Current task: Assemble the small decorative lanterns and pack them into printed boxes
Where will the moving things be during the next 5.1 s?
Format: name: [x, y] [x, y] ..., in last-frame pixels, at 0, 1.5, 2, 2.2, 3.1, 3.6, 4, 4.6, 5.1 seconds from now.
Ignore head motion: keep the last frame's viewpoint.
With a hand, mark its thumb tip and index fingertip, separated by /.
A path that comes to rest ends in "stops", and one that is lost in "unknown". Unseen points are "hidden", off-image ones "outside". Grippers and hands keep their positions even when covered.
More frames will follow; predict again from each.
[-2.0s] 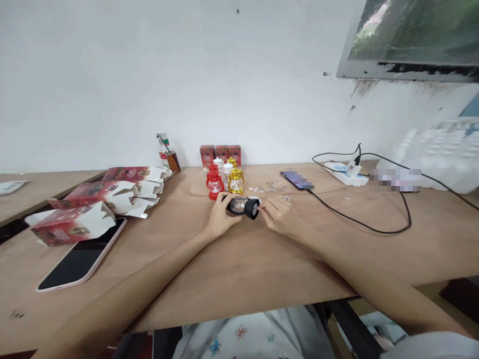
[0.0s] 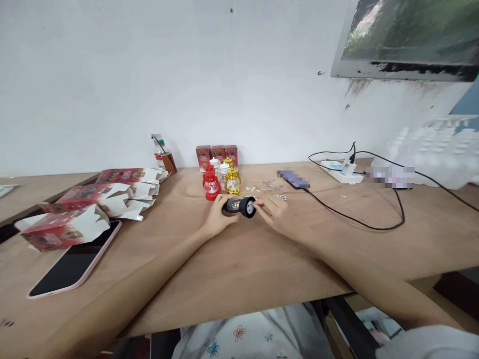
black mini lantern: [239, 206] [240, 207] [241, 208] [241, 207] [239, 205] [242, 203] [231, 196] [243, 206] [238, 208]
thin wire lantern handle: hidden hidden hidden hidden hidden hidden [278, 182] [284, 173] [263, 202]
left hand: [237, 216]/[239, 200] [238, 217]/[239, 201] [239, 217]/[241, 201] [240, 217]/[241, 201] [237, 211]/[226, 192] [247, 211]/[245, 203] [231, 196]/[236, 200] [245, 208]/[244, 199] [234, 197]/[230, 200]
right hand: [259, 206]/[255, 209] [259, 208]/[255, 210] [257, 207]/[256, 210] [256, 207]/[256, 209] [248, 221]/[251, 191] [245, 223]/[238, 213] [272, 183]/[276, 181] [283, 175]/[281, 178] [262, 205]/[263, 207]

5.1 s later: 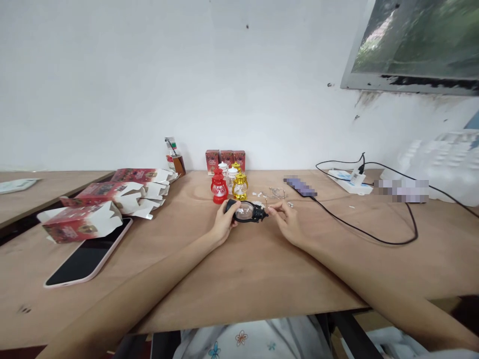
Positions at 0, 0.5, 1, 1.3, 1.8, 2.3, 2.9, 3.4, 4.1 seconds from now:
thin wire lantern handle: [270, 207] [262, 211] [261, 213] [261, 213] [255, 219] [256, 219] [255, 234] [254, 239] [252, 225]
left hand: [242, 201]/[238, 203] [234, 194]/[238, 201] [235, 195]/[238, 201] [236, 196]/[238, 200] [232, 197]/[236, 201] [229, 197]/[231, 201] [239, 202]/[239, 201] [240, 205]/[242, 202] [232, 199]/[235, 202]
right hand: [270, 210]/[270, 212] [264, 216]/[263, 220] [262, 217]/[263, 221] [261, 218]/[262, 221] [256, 225]/[257, 230] [259, 225]/[261, 231] [261, 239]/[266, 245] [263, 245]/[269, 252] [264, 233]/[258, 232]

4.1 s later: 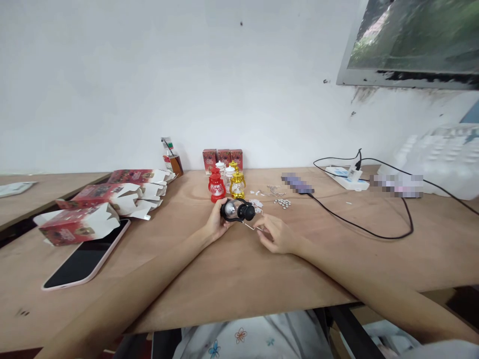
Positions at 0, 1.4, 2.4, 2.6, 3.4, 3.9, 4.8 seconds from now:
black mini lantern: [237, 210] [259, 211] [270, 210] [270, 209] [269, 213] stops
thin wire lantern handle: [249, 224] [265, 203] hidden hidden hidden hidden hidden
red printed lantern box: [103, 197] [103, 197] [102, 196] [101, 196] [190, 135] [228, 151] [221, 143]
left hand: [229, 198]/[233, 201] [258, 234]/[254, 210] unknown
right hand: [261, 232]/[255, 231] [261, 211]/[267, 193] [274, 203]/[278, 192] [274, 204]/[277, 195] [236, 171]/[235, 143] [235, 147]/[238, 146] [233, 163]/[237, 153]

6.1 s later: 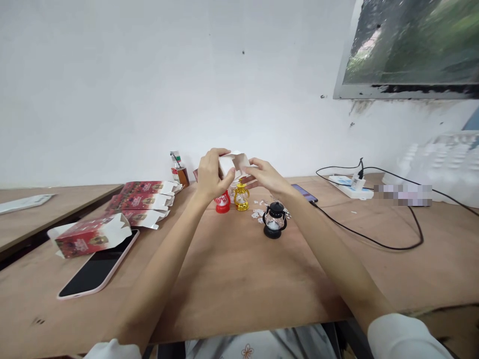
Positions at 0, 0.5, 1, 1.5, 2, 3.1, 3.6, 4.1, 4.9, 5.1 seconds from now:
red printed lantern box: [231, 168] [233, 172] [236, 168] [238, 168] [234, 169] [236, 173] [239, 172] [237, 171] [261, 175] [266, 170]
left hand: [234, 169]/[230, 154] [249, 179]/[245, 158] [249, 175]/[245, 157] [248, 173]/[250, 157] [246, 171]/[243, 164] [252, 181]/[246, 162] [251, 182]/[250, 156] [251, 182]/[245, 155] [279, 218]/[268, 184] [285, 216]/[278, 187]
right hand: [241, 169]/[243, 170] [251, 161]/[249, 161] [255, 158]/[250, 150] [256, 160]/[249, 154] [254, 150]/[246, 155] [250, 169]/[253, 164] [250, 168]/[249, 160] [249, 167]/[248, 160] [261, 142]/[245, 147] [270, 144]/[255, 147]

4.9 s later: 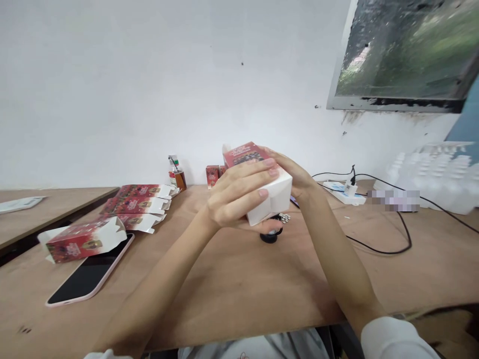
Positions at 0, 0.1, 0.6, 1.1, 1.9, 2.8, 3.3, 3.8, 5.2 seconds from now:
black mini lantern: [271, 230] [271, 230] [271, 230] [271, 230] hidden [251, 176] [250, 177] [254, 186] [255, 203]
red printed lantern box: [259, 181] [263, 176] [239, 161] [230, 158] [231, 191] [245, 215] [244, 207] [250, 210] [253, 220]
left hand: [275, 222]/[265, 188] [280, 219]/[275, 192] [242, 183]/[246, 155] [234, 172]/[219, 140] [236, 195]/[237, 180] [251, 204]/[240, 185] [251, 200]/[237, 177] [255, 205]/[249, 182] [256, 217]/[271, 187]
right hand: [259, 149]/[244, 153] [267, 152]/[253, 153] [245, 171]/[238, 176] [249, 164]/[247, 159] unknown

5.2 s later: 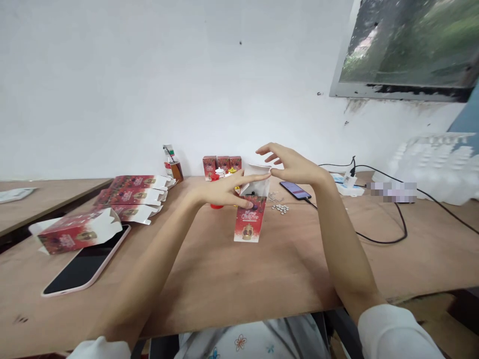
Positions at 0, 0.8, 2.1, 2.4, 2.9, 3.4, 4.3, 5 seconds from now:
red printed lantern box: [251, 211] [264, 223] [267, 222] [267, 169] [246, 168] stops
gold mini lantern: [236, 192] [236, 192] [236, 192] [236, 192] [236, 192] [236, 192] [242, 194] [239, 202]
left hand: [254, 208]/[270, 177] [266, 223]/[270, 210] [272, 248]/[268, 224] [265, 241]/[263, 232] [263, 240]/[261, 234] [263, 240]/[263, 234] [247, 209]/[250, 209] [241, 209]/[238, 196]
right hand: [271, 173]/[256, 156] [263, 207]/[249, 203] [266, 231]/[262, 204] [269, 175]/[266, 155] [249, 170]/[249, 159] [238, 174]/[240, 167] [242, 191]/[238, 183] [278, 208]/[277, 200]

